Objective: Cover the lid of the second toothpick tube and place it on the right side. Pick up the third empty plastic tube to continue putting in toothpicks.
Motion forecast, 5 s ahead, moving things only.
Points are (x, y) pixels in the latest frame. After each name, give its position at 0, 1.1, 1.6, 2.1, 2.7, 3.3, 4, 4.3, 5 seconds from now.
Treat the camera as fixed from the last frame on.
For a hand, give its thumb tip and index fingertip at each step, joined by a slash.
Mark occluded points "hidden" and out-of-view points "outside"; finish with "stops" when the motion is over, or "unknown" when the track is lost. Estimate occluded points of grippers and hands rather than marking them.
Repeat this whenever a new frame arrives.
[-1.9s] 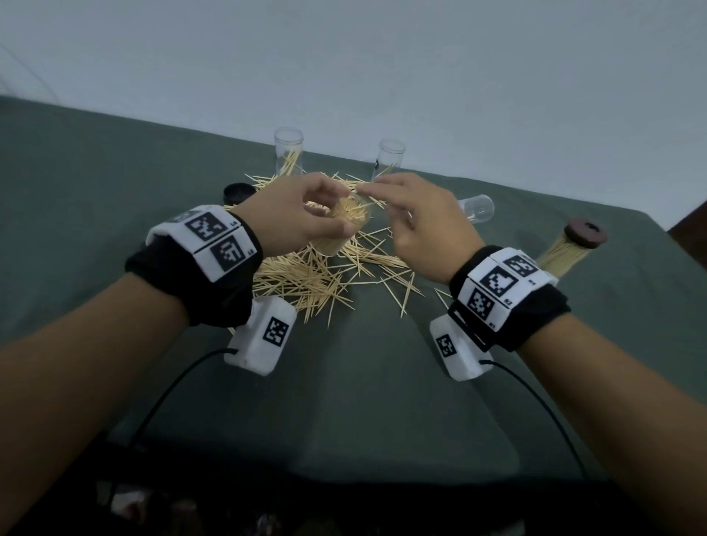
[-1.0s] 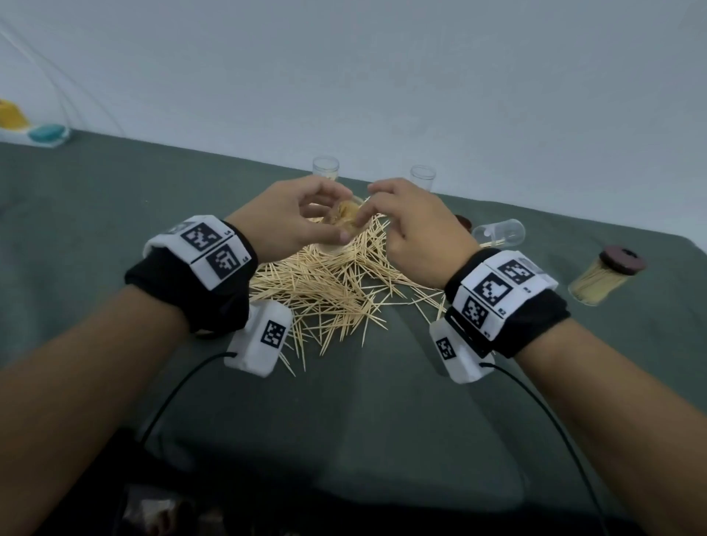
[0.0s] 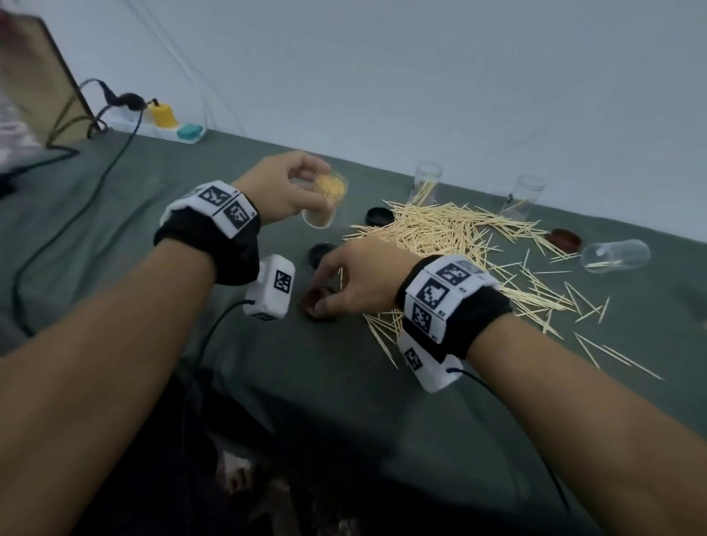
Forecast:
clear plastic tube full of toothpicks: (325, 199) (480, 236) (489, 249) (535, 253) (648, 260) outside (682, 280) (695, 280) (695, 280)
round brown lid: (317, 304) (513, 231) (517, 243) (555, 214) (652, 220) outside (696, 252) stops
clear plastic tube: (615, 256) (615, 256) (615, 256) (615, 256) (615, 256) (615, 256) (628, 254) (586, 244) (497, 241)
left hand: (334, 204)/(332, 172) (488, 256)/(479, 222) (513, 269)/(497, 236) (542, 222)/(530, 200) (628, 305)/(618, 219) (675, 271)/(700, 187) (623, 261)/(610, 237) (596, 244)/(589, 215) (511, 242)/(517, 210)
right hand: (317, 305)/(315, 284) (505, 248)/(514, 214) (509, 260)/(516, 228) (518, 298)/(559, 210) (645, 307)/(656, 220) outside (667, 257)/(706, 244) (648, 244)/(666, 220) (572, 273)/(556, 271)

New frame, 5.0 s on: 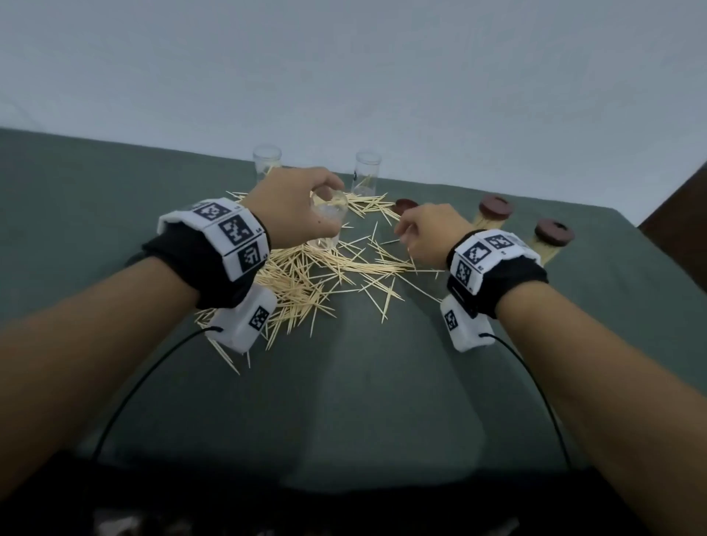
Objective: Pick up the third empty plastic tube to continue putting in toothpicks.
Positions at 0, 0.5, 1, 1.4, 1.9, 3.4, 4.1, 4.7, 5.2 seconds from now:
clear plastic tube: (328, 219) (323, 198) (308, 191) (295, 188) (299, 199) (316, 222) (308, 209) (315, 213) (305, 211)
left hand: (340, 219)/(343, 186) (333, 204)/(336, 171) (319, 192)/(321, 161) (307, 188)/(308, 160) (308, 204)/(314, 169) (330, 232)/(337, 189) (319, 220)/(328, 178) (328, 224)/(337, 181) (312, 230)/(319, 188)
right hand: (406, 238)/(395, 239) (389, 204)/(391, 204) (366, 196)/(349, 209) (329, 185)/(315, 187) (340, 218)/(332, 226) (408, 263)/(399, 264) (371, 211)/(374, 225) (369, 229)/(366, 237) (347, 275)/(343, 238)

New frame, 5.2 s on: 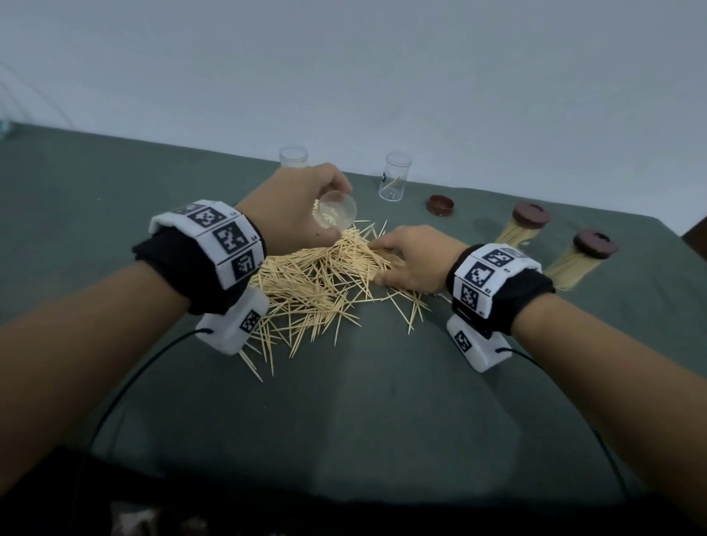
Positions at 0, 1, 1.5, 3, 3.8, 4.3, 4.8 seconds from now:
clear plastic tube: (333, 214) (327, 222) (315, 219) (336, 227) (342, 226) stops
small bunch of toothpicks: (387, 257) (387, 253) (402, 237) (374, 230) (364, 225) stops
left hand: (339, 234)/(347, 191) (335, 240)/(347, 199) (325, 238)/(334, 196) (354, 247)/(357, 205) (371, 242)/(366, 211) (368, 249)/(364, 214) (371, 247)/(364, 219)
right hand: (372, 280)/(368, 241) (389, 261)/(380, 244) (398, 249)/(394, 234) (369, 237)/(359, 221) (362, 229)/(356, 218) (364, 229)/(356, 221) (358, 233)/(358, 224)

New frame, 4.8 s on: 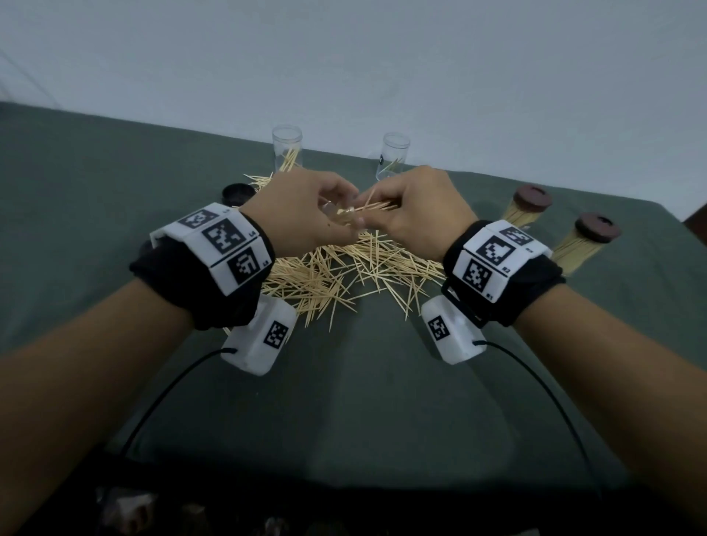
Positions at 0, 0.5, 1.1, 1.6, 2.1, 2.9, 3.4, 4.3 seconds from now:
clear plastic tube: (337, 211) (339, 210) (343, 213) (347, 221) (346, 219) (341, 212) (335, 208) (330, 205)
small bunch of toothpicks: (362, 208) (350, 209) (352, 217) (355, 222) (356, 221) (350, 215) (344, 209) (340, 206)
small bunch of toothpicks: hidden hidden hidden (403, 265) (426, 272) (402, 259) (395, 260) (396, 252)
left hand: (366, 231)/(360, 202) (368, 230)/(361, 199) (367, 234)/(360, 197) (369, 238)/(362, 202) (369, 236)/(365, 202) (364, 232)/(357, 197) (361, 226)/(354, 188) (355, 223)/(351, 184)
right hand: (353, 216)/(353, 207) (357, 211)/(353, 193) (400, 265)/(415, 239) (408, 278)/(397, 243) (453, 309)/(424, 242) (412, 267)/(397, 241) (387, 281)/(380, 244) (414, 263)/(378, 239)

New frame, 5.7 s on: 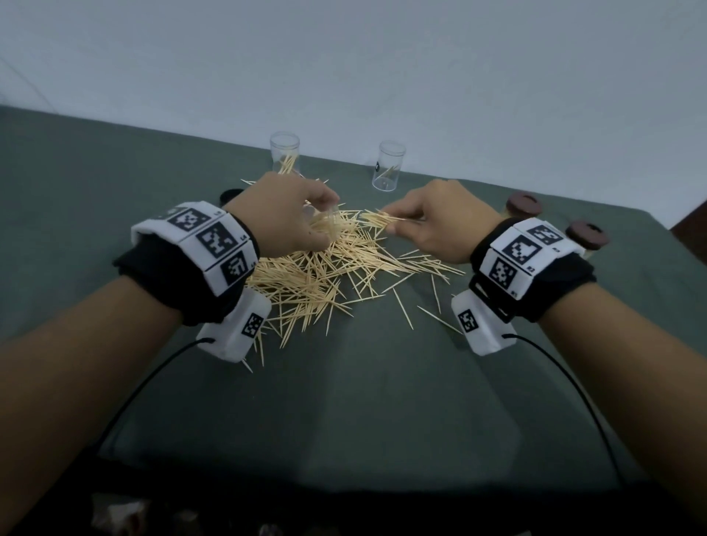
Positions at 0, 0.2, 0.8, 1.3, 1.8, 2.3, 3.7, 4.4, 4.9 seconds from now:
clear plastic tube: (321, 221) (330, 223) (335, 217) (338, 220) (337, 219) (335, 216) (300, 193) (313, 197) (314, 199)
small bunch of toothpicks: (382, 220) (363, 227) (354, 220) (350, 223) (350, 223) (348, 218) hidden hidden hidden
left hand: (333, 238)/(338, 198) (348, 242)/(350, 204) (360, 238)/(355, 200) (365, 241)/(364, 209) (366, 243)/(365, 208) (365, 239)/(363, 204) (323, 200)/(314, 171) (334, 204)/(327, 174) (335, 206)/(330, 176)
right hand: (384, 225)/(376, 223) (371, 232)/(376, 234) (362, 224)/(355, 210) (359, 225)/(352, 218) (360, 224)/(356, 222) (365, 223)/(348, 220) (316, 232)/(326, 208) (352, 281)/(352, 241) (380, 291)/(380, 245)

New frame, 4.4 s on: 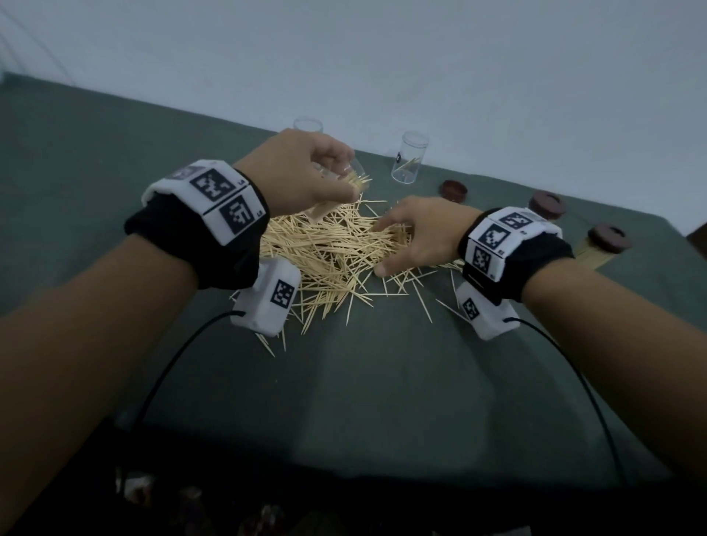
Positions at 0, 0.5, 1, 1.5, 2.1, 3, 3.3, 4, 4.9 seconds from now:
clear plastic tube: (340, 185) (341, 186) (342, 189) (338, 190) (343, 192) (350, 203) (353, 208) (358, 211) (360, 210)
small bunch of toothpicks: hidden hidden (370, 236) (375, 230) (399, 218) (372, 209) (366, 214) stops
left hand: (362, 193)/(355, 162) (363, 195)/(358, 164) (362, 201)/(359, 165) (361, 204)/(357, 167) (364, 209)/(361, 175) (371, 224)/(367, 193) (376, 229)/(373, 202) (382, 233)/(378, 201) (389, 231)/(382, 199)
right hand: (374, 271)/(373, 232) (400, 283)/(400, 237) (377, 250)/(367, 220) (387, 239)/(376, 220) (411, 225)/(403, 210) (384, 217)/(366, 201) (380, 222)/(364, 207) (382, 218)/(373, 204) (382, 216)/(367, 209)

